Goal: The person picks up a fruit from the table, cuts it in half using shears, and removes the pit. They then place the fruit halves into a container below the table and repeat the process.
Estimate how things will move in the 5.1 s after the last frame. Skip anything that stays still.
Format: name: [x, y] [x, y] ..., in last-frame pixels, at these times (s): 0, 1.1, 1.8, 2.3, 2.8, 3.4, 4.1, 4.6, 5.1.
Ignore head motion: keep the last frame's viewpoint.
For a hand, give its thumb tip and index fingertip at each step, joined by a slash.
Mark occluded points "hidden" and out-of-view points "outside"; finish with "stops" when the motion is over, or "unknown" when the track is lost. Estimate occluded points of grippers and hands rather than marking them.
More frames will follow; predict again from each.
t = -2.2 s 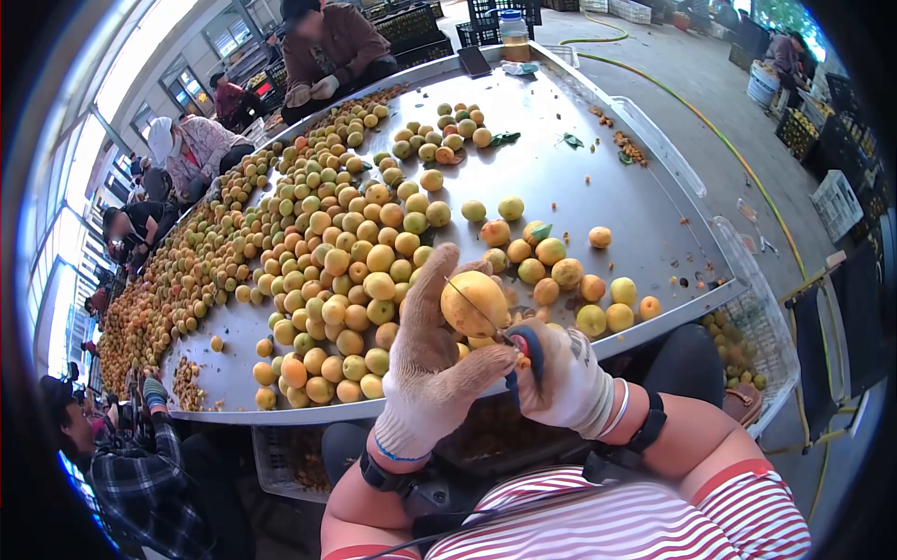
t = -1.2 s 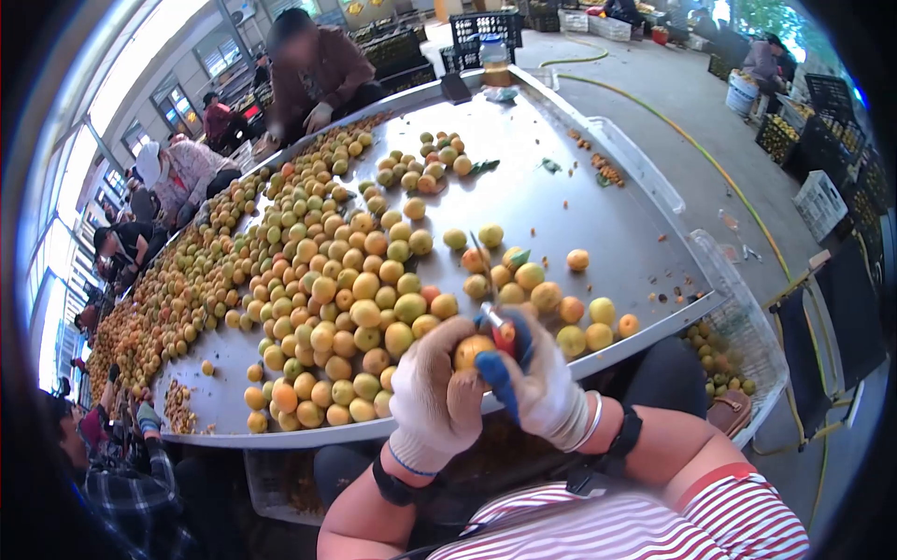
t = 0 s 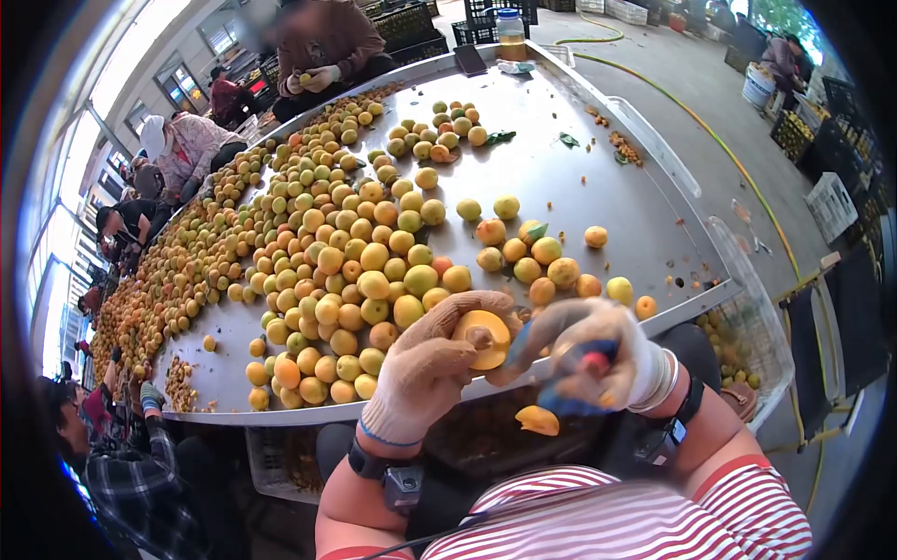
red-handled curved knife: [589, 363] [645, 265] [678, 225] [663, 217] [566, 228] [533, 312] [519, 299] [531, 311] [508, 342]
large yellow apricot: hidden hidden [559, 339] [559, 339] [514, 295] [488, 320] [490, 317] [457, 298] [455, 298]
left hand: [476, 347]/[498, 303] [550, 368]/[553, 307] [519, 340]/[508, 331] [549, 346]/[562, 318] [517, 331]/[515, 260] [512, 350]/[495, 285] [516, 338]/[497, 292] [484, 335]/[460, 247] [475, 338]/[454, 251]
right hand: [547, 391]/[550, 371] [575, 287]/[571, 294] [646, 204]/[617, 239] [631, 200]/[611, 227] [564, 245]/[561, 236] [531, 332]/[517, 329] [511, 307]/[509, 340] [531, 329]/[515, 321] [517, 356]/[510, 324]

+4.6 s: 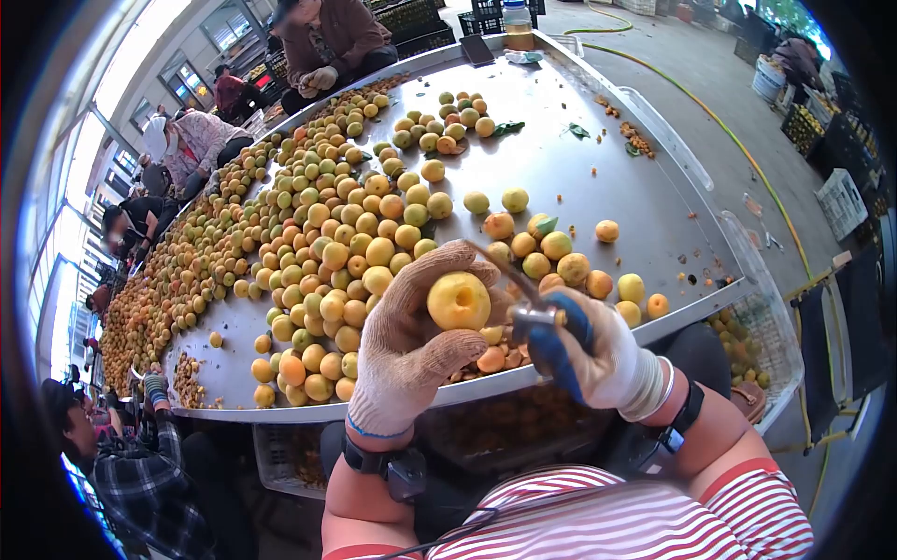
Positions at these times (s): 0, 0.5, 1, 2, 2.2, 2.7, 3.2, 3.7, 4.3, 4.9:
red-handled curved knife: [538, 314] [514, 345] [504, 349] [496, 342] [509, 320] [536, 304] [557, 329] [551, 351] [696, 297] [718, 291]
large yellow apricot: [458, 302] [456, 304] [450, 299] [378, 285] [357, 295] [505, 335] [526, 344] [477, 320] [506, 339] [568, 359]
left hand: [487, 342]/[463, 246] [477, 346]/[457, 250] [372, 303]/[485, 257] [357, 305]/[409, 248] [338, 309]/[362, 247] [505, 343]/[504, 306] [499, 331]/[522, 322] [431, 281]/[497, 293] [511, 360]/[516, 288] [571, 368]/[578, 315]
right hand: [538, 333]/[522, 324] [524, 360]/[517, 327] [506, 364]/[507, 328] [504, 356]/[504, 340] [516, 329]/[511, 324] [504, 338]/[514, 308] [515, 348]/[530, 317] [516, 394]/[519, 346] [608, 305]/[619, 326] [650, 268]/[621, 322]

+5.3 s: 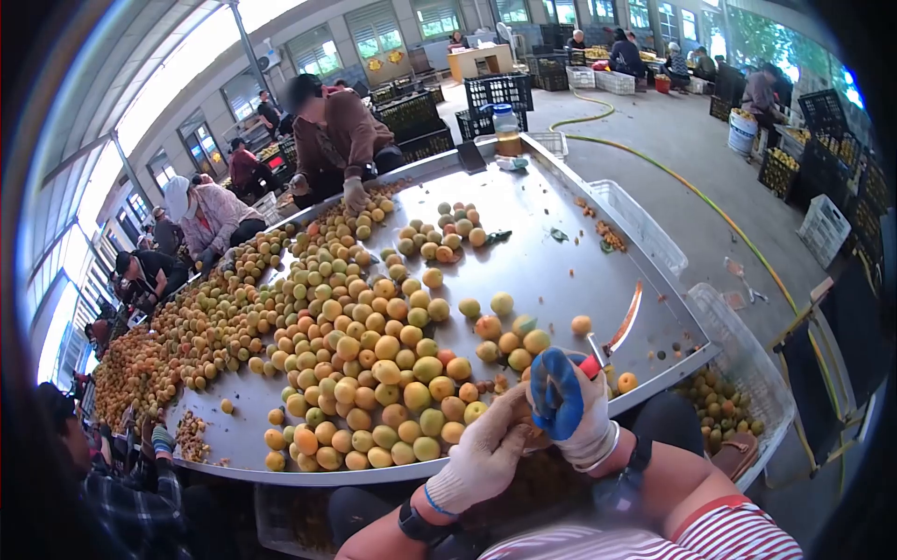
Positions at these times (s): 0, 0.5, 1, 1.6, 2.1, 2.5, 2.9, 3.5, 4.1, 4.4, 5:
red-handled curved knife: [598, 357] [586, 347] [588, 340] [593, 319] [508, 367] [522, 358] [580, 294] [595, 284] [539, 330] [507, 383] [504, 399]
large yellow apricot: [531, 431] hidden hidden [505, 397] [482, 402] [506, 439] hidden hidden hidden hidden hidden
orange apricot: [520, 360] [520, 360] [520, 360] [520, 360] [520, 360] [520, 360] [520, 360] [546, 375] [504, 382] [477, 396] [482, 402]
left hand: [526, 427]/[528, 386] [533, 421]/[537, 388] [527, 422]/[522, 380] [510, 397]/[514, 384] [500, 402]/[486, 389] [522, 442]/[516, 434] [518, 409]/[508, 389] [545, 389]/[531, 376] [507, 406]/[508, 360] [491, 411]/[483, 370] [503, 415]/[487, 384]
right hand: [565, 346]/[547, 380] [522, 383]/[528, 378] [531, 359]/[532, 364] [565, 312]/[561, 343] [490, 387]/[497, 375] [509, 374]/[506, 378] [565, 307]/[561, 318] [581, 294]/[579, 299] [545, 337]/[530, 341] [518, 388]/[510, 403] [507, 409]/[496, 406]

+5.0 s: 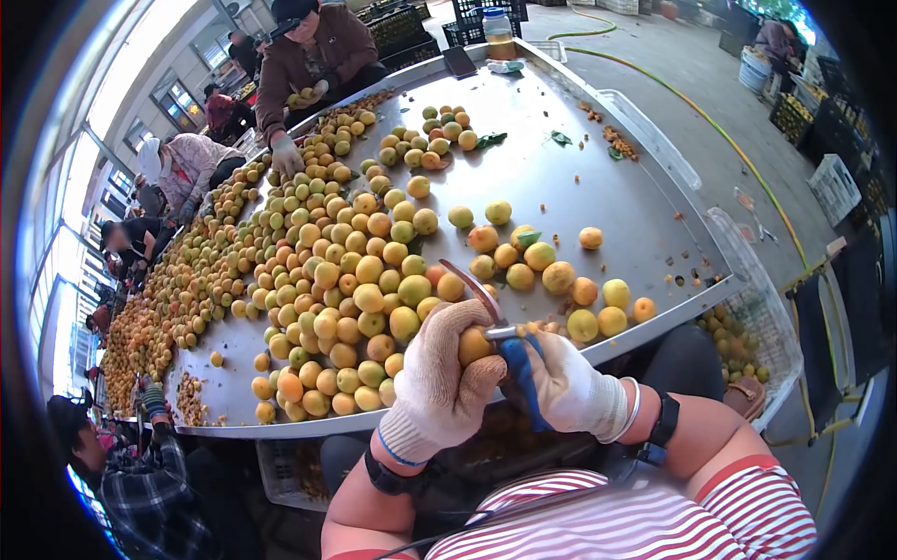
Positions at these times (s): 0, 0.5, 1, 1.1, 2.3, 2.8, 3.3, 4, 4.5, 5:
red-handled curved knife: [505, 332] [518, 318] [493, 353] [491, 353] [484, 349] [485, 346] [498, 298] [524, 272] [518, 281] [528, 308]
orange apricot: [475, 346] [455, 316] [439, 326] [438, 329] [443, 313] [441, 311] [404, 315] [449, 312] [451, 305] [431, 299]
left hand: [504, 358]/[482, 314] [490, 346]/[455, 275] [479, 360]/[441, 283] [475, 366]/[439, 290] [432, 323]/[445, 283] [456, 329]/[445, 275] [442, 334]/[396, 275] [444, 321]/[454, 277] [454, 305]/[458, 279] [427, 297]/[436, 275]
right hand: [509, 344]/[495, 341] [518, 336]/[519, 342] [508, 366]/[503, 354] [508, 367]/[505, 356] [493, 363]/[496, 341] [491, 358]/[502, 347] [491, 329]/[492, 324] [528, 305]/[500, 311] [511, 311]/[499, 308] [510, 331]/[498, 321]

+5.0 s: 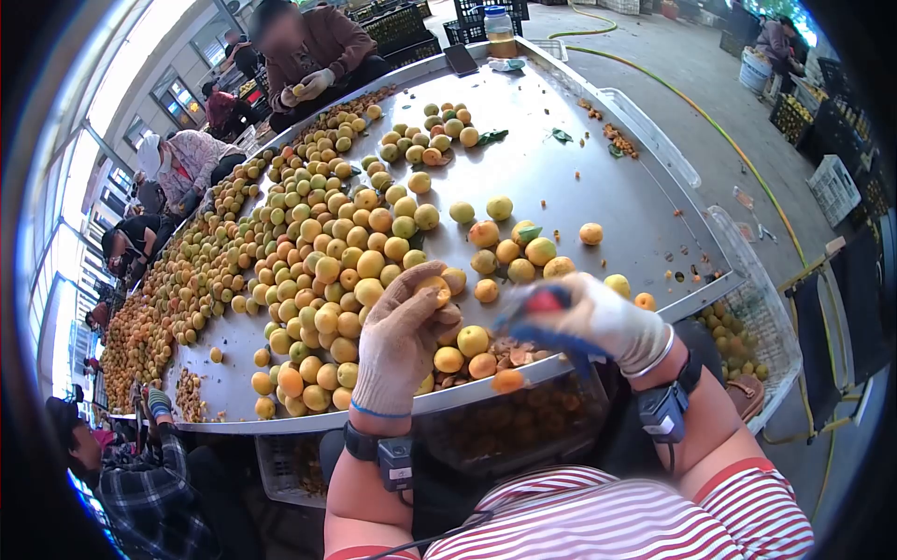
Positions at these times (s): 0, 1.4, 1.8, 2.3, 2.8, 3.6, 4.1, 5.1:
red-handled curved knife: [530, 300] [649, 234] [657, 220] [663, 204] [554, 234] [517, 324] [516, 289] [491, 337]
orange apricot: [433, 291] [520, 381] [522, 385] hidden hidden hidden hidden hidden
small orange apricot: [486, 291] [486, 291] [486, 291] [486, 291] [490, 299] [479, 331] [469, 305] [464, 298]
left hand: [429, 289]/[438, 267] [537, 320]/[529, 296] [526, 394]/[512, 375] [518, 335]/[504, 309] [506, 314]/[498, 278] [502, 349]/[486, 302] [473, 317]/[480, 275] [437, 301]/[469, 270]
right hand: [512, 322]/[500, 313] [605, 225]/[592, 270] [622, 208]/[606, 248] [631, 194]/[620, 240] [556, 246]/[540, 244] [520, 334]/[516, 335] [536, 275]/[527, 339] [494, 348]/[501, 327]

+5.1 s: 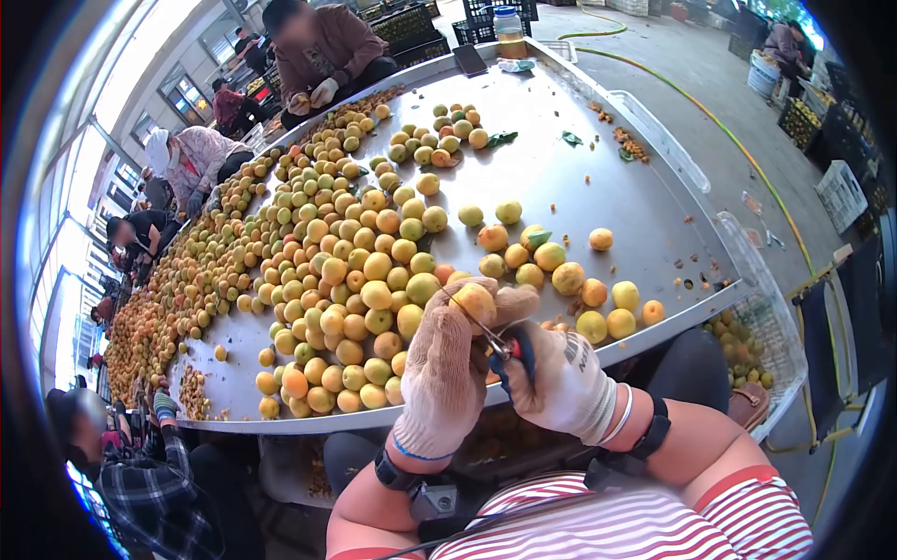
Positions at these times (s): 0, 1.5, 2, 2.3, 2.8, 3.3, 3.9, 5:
red-handled curved knife: [499, 346] [492, 339] [527, 295] [537, 288] [529, 317] [498, 408] [683, 238] [661, 259]
small orange apricot: [472, 307] [375, 290] [505, 345] [511, 339] [463, 306] [421, 287] [525, 341] hidden
left hand: [445, 311]/[478, 277] [371, 297]/[379, 257] [533, 376]/[507, 305] [545, 369]/[520, 304] [458, 309]/[467, 267] [415, 286]/[423, 259] [527, 355]/[536, 311] [562, 368]/[567, 323]
right hand: [502, 357]/[510, 336] [495, 353]/[510, 344] [519, 326]/[501, 306] [515, 362]/[511, 320] [521, 358]/[504, 341] [502, 446]/[500, 424] [653, 237]/[626, 294] [617, 246]/[595, 268]

